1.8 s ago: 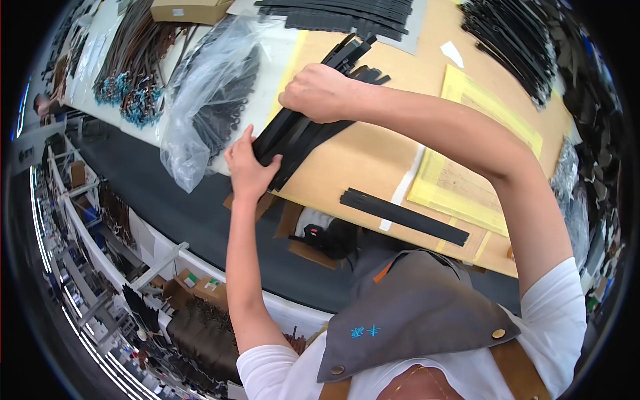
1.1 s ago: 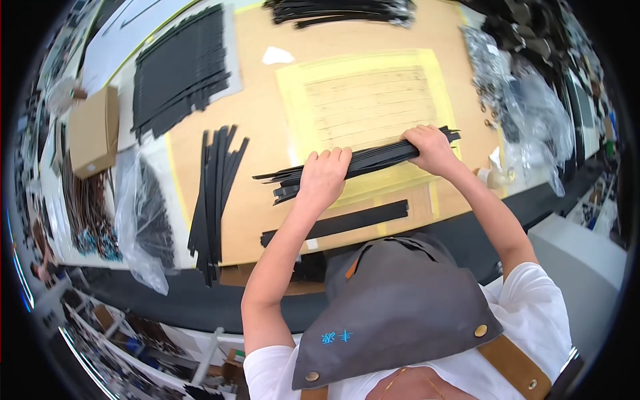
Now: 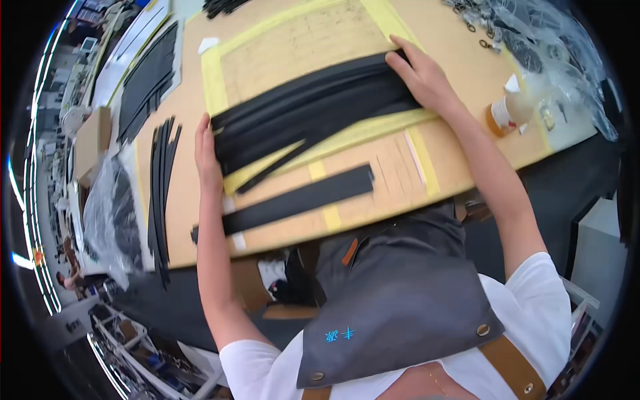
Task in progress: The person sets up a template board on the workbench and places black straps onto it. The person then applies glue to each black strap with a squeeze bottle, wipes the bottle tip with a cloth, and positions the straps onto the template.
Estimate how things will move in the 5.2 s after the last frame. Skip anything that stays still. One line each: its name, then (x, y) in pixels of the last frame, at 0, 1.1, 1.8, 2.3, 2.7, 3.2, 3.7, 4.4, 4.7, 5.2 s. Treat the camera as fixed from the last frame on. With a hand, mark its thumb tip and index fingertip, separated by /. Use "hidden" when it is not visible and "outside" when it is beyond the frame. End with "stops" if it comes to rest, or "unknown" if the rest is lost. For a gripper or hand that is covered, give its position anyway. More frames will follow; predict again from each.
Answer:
large bundle of black straps: (313, 106) (305, 104) (305, 104) (331, 107) (320, 102) (312, 113) (312, 113) (307, 127) (300, 123) (302, 123)
small bundle of black straps: (287, 204) (271, 194) (214, 108) (311, 73) hidden hidden hidden hidden hidden hidden
left hand: (215, 131)/(209, 116) (288, 224)/(286, 199) (209, 130)/(212, 107) (361, 71)/(339, 47) (308, 144)/(281, 80) (292, 162)/(264, 100) (293, 162)/(265, 104) (301, 192)/(271, 125) (298, 182)/(265, 117) unknown
right hand: (393, 61)/(398, 44) (348, 117)/(349, 64) (351, 115)/(358, 61) (448, 29)/(433, 34) (424, 29)/(417, 33) (407, 41)/(403, 46) (405, 73)/(412, 76) (407, 53)/(404, 46) (372, 67)/(385, 47) (447, 69)/(415, 54)

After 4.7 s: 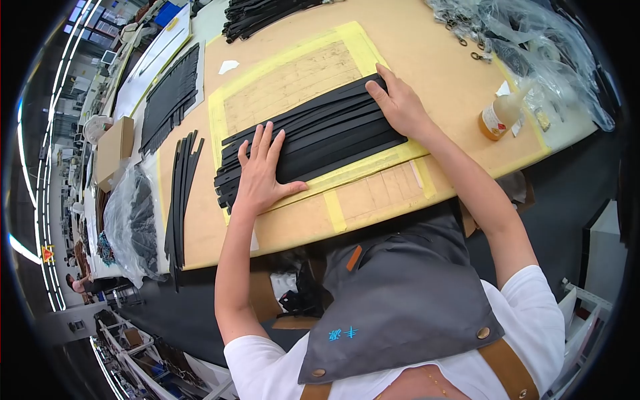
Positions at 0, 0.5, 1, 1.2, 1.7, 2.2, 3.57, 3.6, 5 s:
single black strap: hidden hidden hidden hidden (327, 162) (328, 167) (333, 205) stops
glue squeeze bottle: (500, 116) (500, 116) (505, 114) (497, 107) (490, 126) (499, 137) (456, 147) (455, 146) (445, 145)
right hand: (369, 85)/(382, 67) (431, 80)/(405, 70) (522, 123)/(496, 98) (510, 107)/(490, 94) (506, 127)/(488, 106) (511, 148)/(504, 106) (465, 139)/(452, 124) (463, 138)/(450, 124) (449, 137)/(445, 127)

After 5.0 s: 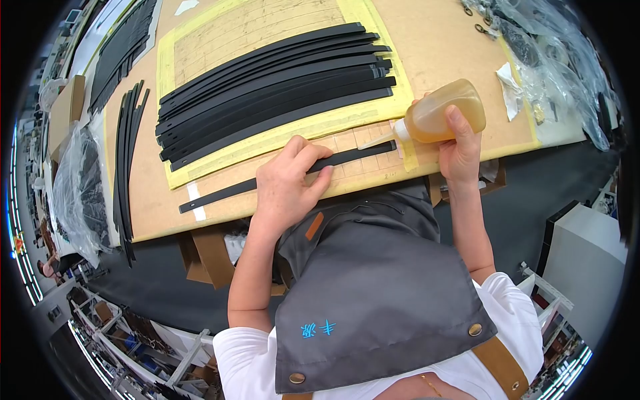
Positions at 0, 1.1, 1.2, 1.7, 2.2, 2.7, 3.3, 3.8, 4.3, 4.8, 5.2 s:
single black strap: (287, 175) (288, 176) (288, 176) (288, 176) (288, 175) (287, 175) (294, 172) (291, 174) (291, 175) (284, 160) (248, 177)
glue squeeze bottle: (440, 114) (438, 113) (439, 113) (439, 113) (446, 111) (445, 116) (482, 120) (475, 122) (479, 122) (490, 122) (496, 124)
left hand: (325, 169)/(325, 156) (326, 167)/(326, 159) (325, 168)/(325, 156) (327, 168)/(326, 156) (327, 167)/(327, 158) (329, 168)/(327, 157) (335, 167)/(334, 153) (332, 170)/(332, 155) (333, 169)/(332, 155) (310, 155)/(314, 127) (158, 171)/(148, 151)
right hand: (449, 107)/(444, 93) (448, 104)/(441, 93) (448, 104)/(441, 93) (447, 105)/(440, 94) (456, 102)/(450, 91) (461, 105)/(446, 92) (506, 114)/(482, 99) (495, 112)/(475, 100) (499, 113)/(478, 101) (517, 118)/(489, 103) (525, 125)/(496, 104)

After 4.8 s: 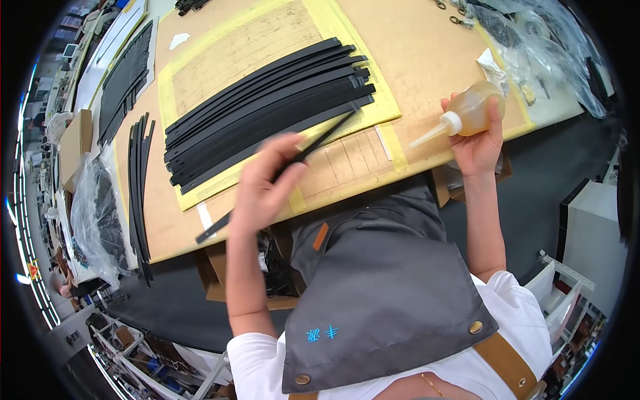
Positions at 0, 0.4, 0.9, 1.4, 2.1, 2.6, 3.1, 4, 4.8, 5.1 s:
single black strap: (277, 174) (246, 192) (269, 188) (269, 194) (267, 191) (266, 191) (266, 191) (254, 172) (279, 187) (282, 183)
glue squeeze bottle: (472, 110) (479, 112) (476, 112) (446, 109) (396, 116) (398, 115) (400, 115) (473, 103) (468, 108) (460, 113)
left hand: (300, 167)/(300, 141) (168, 192)/(158, 176) (197, 213)/(180, 206) (224, 210)/(188, 203) (232, 202)/(196, 196) (232, 202)/(196, 196) (233, 201)/(196, 195) (184, 190)/(162, 177) (336, 168)/(334, 155) (345, 166)/(340, 157)
right hand: (498, 101)/(468, 91) (508, 106)/(475, 91) (504, 104)/(472, 91) (469, 98)/(440, 87) (403, 103)/(397, 94) (402, 104)/(397, 94) (406, 104)/(400, 94) (498, 95)/(466, 86) (494, 98)/(460, 90) (484, 103)/(455, 94)

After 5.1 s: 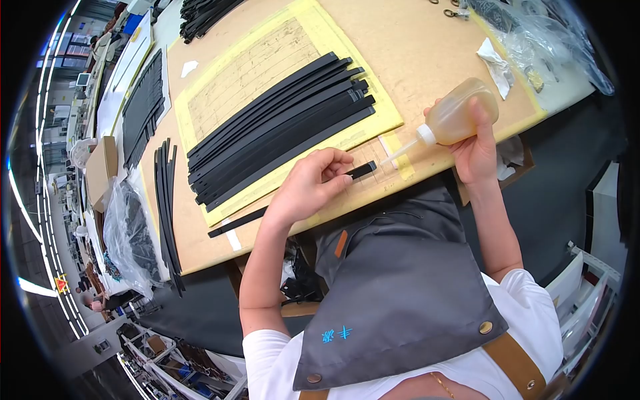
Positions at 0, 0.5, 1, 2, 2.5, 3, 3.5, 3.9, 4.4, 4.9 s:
single black strap: (293, 199) (291, 198) (291, 198) (293, 200) (287, 205) (212, 56) (239, 40) stops
glue squeeze bottle: (459, 114) (449, 114) (451, 117) (469, 112) (478, 105) (474, 94) (472, 90) (471, 89) (420, 59) (420, 60)
left hand: (350, 179)/(346, 170) (348, 172)/(347, 168) (348, 173)/(348, 171) (319, 184)/(314, 171) (288, 210)/(282, 206) (217, 61)/(212, 51) (250, 34)/(247, 29) (249, 33)/(248, 29) (299, 46)/(301, 30) (362, 159)/(377, 142)
right hand: (481, 100)/(454, 94) (466, 103)/(447, 94) (464, 106)/(449, 97) (491, 100)/(462, 93) (503, 94)/(471, 86) (500, 84)/(468, 76) (497, 83)/(468, 73) (496, 83)/(466, 72) (436, 64)/(406, 61) (501, 72)/(504, 66)

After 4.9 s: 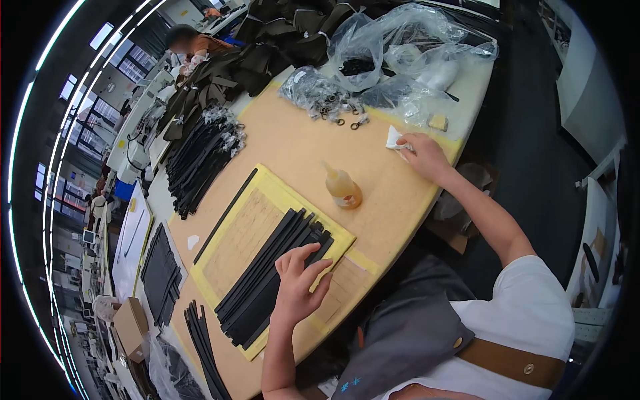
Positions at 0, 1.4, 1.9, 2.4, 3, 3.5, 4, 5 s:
glue squeeze bottle: (342, 188) (342, 188) (342, 188) (342, 188) (342, 188) (342, 191) (344, 243) (376, 254)
white cloth: (399, 142) (345, 269) (346, 252) (382, 160) (328, 174) (329, 175) (367, 222) (402, 227)
left hand: (328, 276)/(330, 263) (305, 273)/(318, 257) (299, 265)/(308, 257) (350, 262)/(356, 265) (347, 263)/(351, 267) (344, 264)/(347, 266) (308, 260)/(358, 243) (334, 283)/(369, 270)
right hand: (402, 149)/(403, 142) (364, 247)/(349, 250) (382, 200)/(361, 211) (370, 142)/(363, 141) (313, 161)/(319, 161) (318, 164)/(334, 170) (358, 204)/(361, 217) (407, 210)/(401, 234)

